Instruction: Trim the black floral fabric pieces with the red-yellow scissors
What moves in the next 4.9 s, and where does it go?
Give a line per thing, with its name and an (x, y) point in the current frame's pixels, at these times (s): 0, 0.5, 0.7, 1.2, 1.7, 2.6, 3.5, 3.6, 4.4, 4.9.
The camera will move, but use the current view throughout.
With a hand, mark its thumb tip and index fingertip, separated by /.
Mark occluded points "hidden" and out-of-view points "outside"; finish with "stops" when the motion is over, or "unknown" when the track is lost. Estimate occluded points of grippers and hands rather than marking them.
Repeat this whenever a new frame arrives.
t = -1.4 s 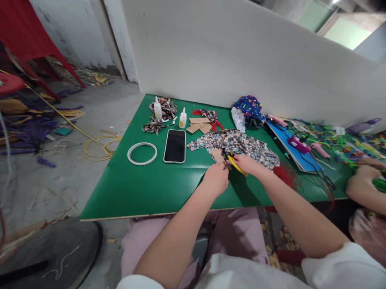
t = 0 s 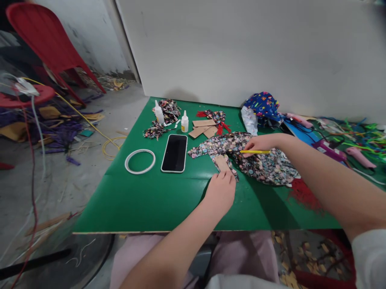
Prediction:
left hand: (233, 186)/(235, 176) (218, 183)/(230, 175) (220, 179)/(231, 173) (227, 181)/(230, 180) (227, 182)/(229, 182) (227, 184)/(230, 180) stops
right hand: (243, 158)/(245, 158) (243, 160)/(246, 157) (243, 159)/(246, 156) (243, 157)/(247, 155) (246, 154)/(251, 152) (242, 158)/(244, 151) (246, 160)/(245, 150) (246, 161)/(245, 152) (244, 153)/(247, 148) (244, 163)/(243, 151)

